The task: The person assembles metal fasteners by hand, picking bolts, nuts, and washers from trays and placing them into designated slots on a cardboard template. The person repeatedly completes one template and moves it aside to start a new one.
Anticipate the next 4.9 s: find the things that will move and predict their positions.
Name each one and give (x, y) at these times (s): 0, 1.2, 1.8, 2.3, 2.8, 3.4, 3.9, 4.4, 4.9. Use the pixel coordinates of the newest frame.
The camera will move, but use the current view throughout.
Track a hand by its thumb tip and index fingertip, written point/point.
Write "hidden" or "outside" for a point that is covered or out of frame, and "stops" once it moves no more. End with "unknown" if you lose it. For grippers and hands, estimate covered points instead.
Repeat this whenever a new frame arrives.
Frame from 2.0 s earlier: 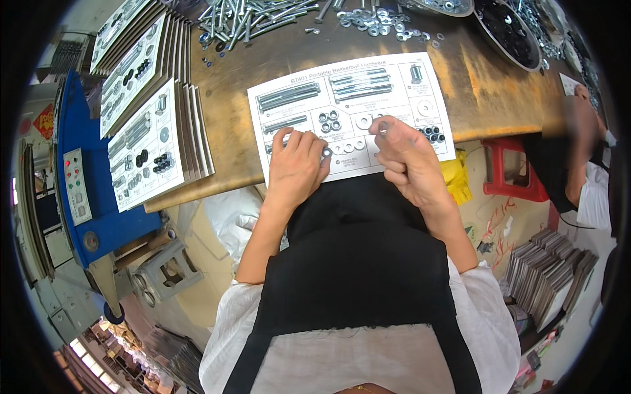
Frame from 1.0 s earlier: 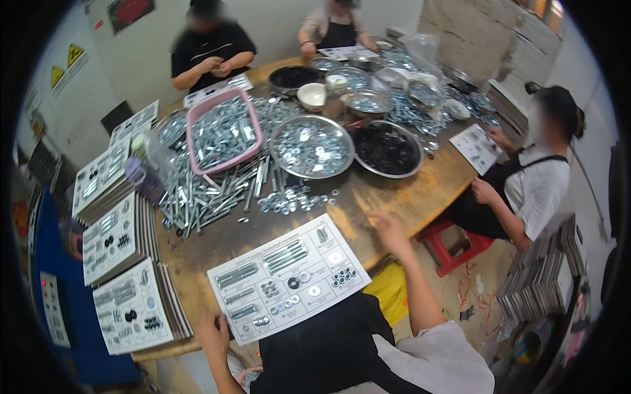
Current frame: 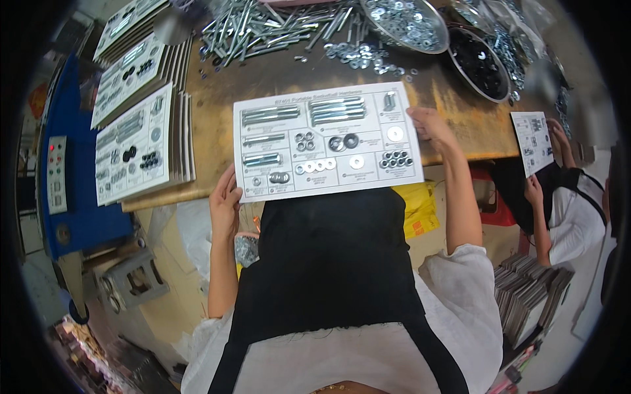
printed cardboard hardware template: (327, 141) (132, 150) (135, 146) stops
printed cardboard hardware template: (532, 143) (532, 143) (532, 143) (486, 134) (485, 136) (460, 142) (391, 143) (347, 137) (340, 132)
left hand: (241, 191)/(234, 164) (89, 194)/(90, 176) (95, 188)/(97, 177) (171, 166)/(176, 164) (455, 164)/(454, 175) (397, 174)/(398, 192) (292, 176)/(288, 199) (257, 177)/(261, 191) (229, 180)/(229, 183)
right hand: (408, 110)/(404, 117) (168, 106)/(169, 112) (174, 108)/(172, 115) (498, 103)/(495, 93) (526, 169)/(523, 161) (504, 177)/(501, 168) (453, 178)/(450, 166) (429, 168)/(426, 157) (458, 154)/(461, 157)

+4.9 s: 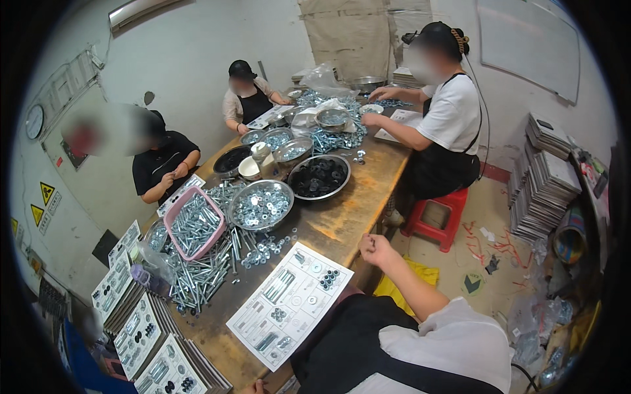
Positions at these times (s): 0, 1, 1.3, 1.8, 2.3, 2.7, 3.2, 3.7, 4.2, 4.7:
handful of silver washers: hidden (295, 311) (293, 318) (287, 323) (286, 317) (283, 326) (290, 326) (282, 321) (296, 318) (294, 321)
left hand: (260, 379)/(263, 383) (282, 316)/(278, 316) (284, 317)/(277, 317) (285, 333)/(281, 327) (295, 319)/(276, 322) (288, 327)/(273, 328) (295, 331)/(281, 326) (286, 327)/(276, 321) (300, 326)/(288, 310) (299, 325)/(288, 315)
right hand: (365, 234)/(367, 235) (283, 297)/(267, 300) (279, 304)/(263, 306) (273, 311)/(257, 315) (278, 303)/(262, 307) (273, 312)/(258, 316) (279, 312)/(264, 316) (278, 309)/(262, 313) (282, 298)/(265, 304) (281, 296)/(263, 307)

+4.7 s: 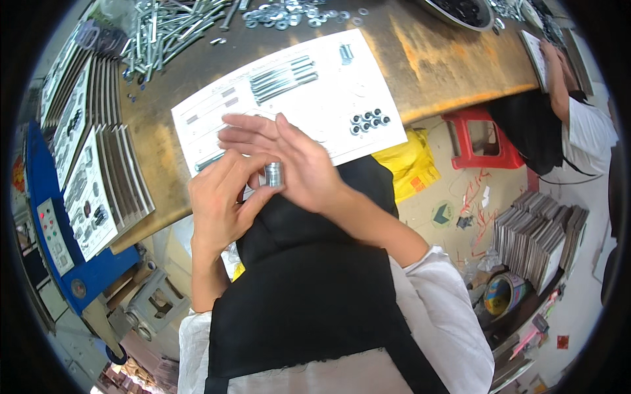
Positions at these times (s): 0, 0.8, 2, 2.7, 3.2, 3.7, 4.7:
handful of silver washers: (273, 175) (294, 205) (270, 239) (289, 197) (290, 197) (262, 238) (291, 194)
left hand: (277, 186)/(269, 161) (283, 213)/(268, 203) (286, 157)/(287, 141) (277, 208)/(267, 192) (276, 202)/(273, 184) (275, 165)/(272, 152) (286, 197)/(275, 185)
right hand: (275, 119)/(230, 120) (288, 225)/(273, 198) (270, 258)/(257, 244) (276, 219)/(265, 194) (280, 210)/(267, 191) (262, 259)/(250, 245) (279, 216)/(272, 193)

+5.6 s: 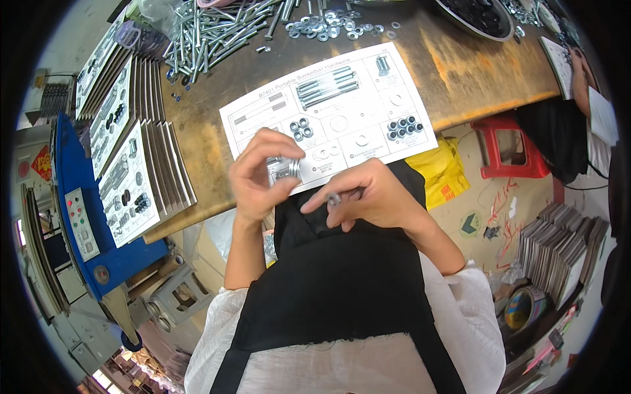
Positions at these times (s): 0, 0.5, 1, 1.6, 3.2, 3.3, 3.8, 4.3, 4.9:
handful of silver washers: (333, 200) (315, 221) (316, 210) (319, 194) hidden hidden hidden hidden hidden
handful of silver washers: hidden hidden hidden hidden (364, 19) (356, 33) (317, 114) (311, 125) (313, 190)
left hand: (304, 178)/(299, 155) (313, 165)/(312, 150) (315, 166)/(312, 151) (311, 196)/(319, 184) (280, 167)/(278, 162) (279, 166)/(278, 161) (323, 137)/(304, 120) (316, 141)/(304, 128) (310, 203)/(314, 188)
right hand: (332, 221)/(311, 207) (311, 242)/(299, 232) (307, 224)/(303, 218) (311, 209)/(309, 204) outside (362, 6)/outside (321, 80)/(291, 68) (314, 94)/(293, 85) (316, 200)/(313, 191)

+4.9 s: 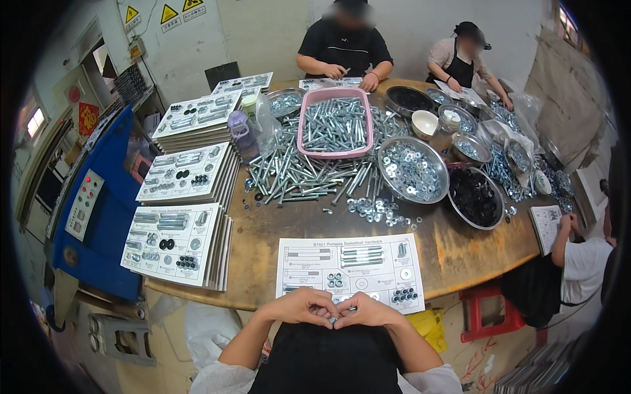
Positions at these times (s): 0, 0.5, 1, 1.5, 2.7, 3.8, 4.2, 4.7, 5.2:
handful of silver washers: (333, 319) (340, 302) (336, 308) (375, 284) hidden hidden hidden hidden hidden
handful of black washers: hidden hidden hidden hidden hidden (472, 201) (478, 202) (399, 270) (344, 284)
left hand: (329, 326)/(336, 318) (328, 306)/(330, 295) (329, 309)/(329, 299) (322, 304)/(322, 291) (266, 290)/(268, 287) (267, 288)/(266, 287) (266, 290)/(267, 288) (308, 293)/(305, 291) (346, 293)/(344, 279)
right hand: (334, 325)/(331, 321) (335, 309)/(333, 296) (330, 316)/(331, 300) (368, 288)/(361, 282) (466, 203)/(467, 198) (465, 200)/(469, 194) (486, 196)/(482, 194) (404, 256)/(398, 253) (352, 276)/(338, 266)

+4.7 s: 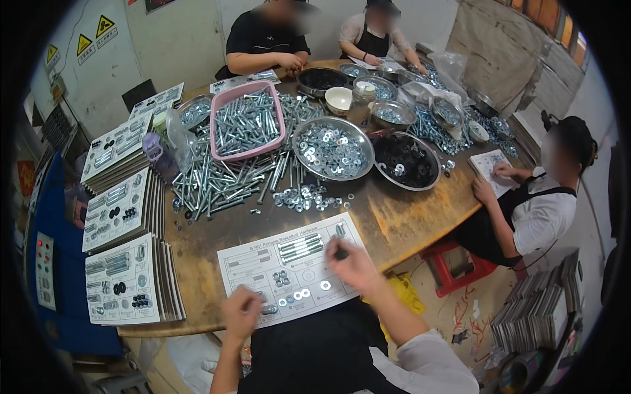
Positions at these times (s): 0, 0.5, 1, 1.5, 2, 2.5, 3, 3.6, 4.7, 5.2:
handful of black washers: (340, 252) (289, 282) (287, 340) (286, 312) (295, 309) (280, 342) (306, 303) (296, 311) (413, 166) hidden
left hand: (258, 300)/(255, 298) (293, 290)/(286, 277) (286, 347)/(294, 336) (286, 324)/(286, 304) (289, 318)/(286, 300) (310, 277)/(312, 267) (296, 291)/(298, 274) (290, 299)/(286, 280) (246, 291)/(246, 289) (227, 223)/(228, 217)
right hand: (341, 237)/(334, 235) (294, 271)/(278, 265) (295, 341)/(281, 338) (289, 321)/(282, 321) (295, 319)/(287, 305) (288, 353)/(277, 340) (303, 315)/(294, 303) (295, 323)/(286, 314) (401, 164)/(409, 155) (389, 237)/(386, 230)

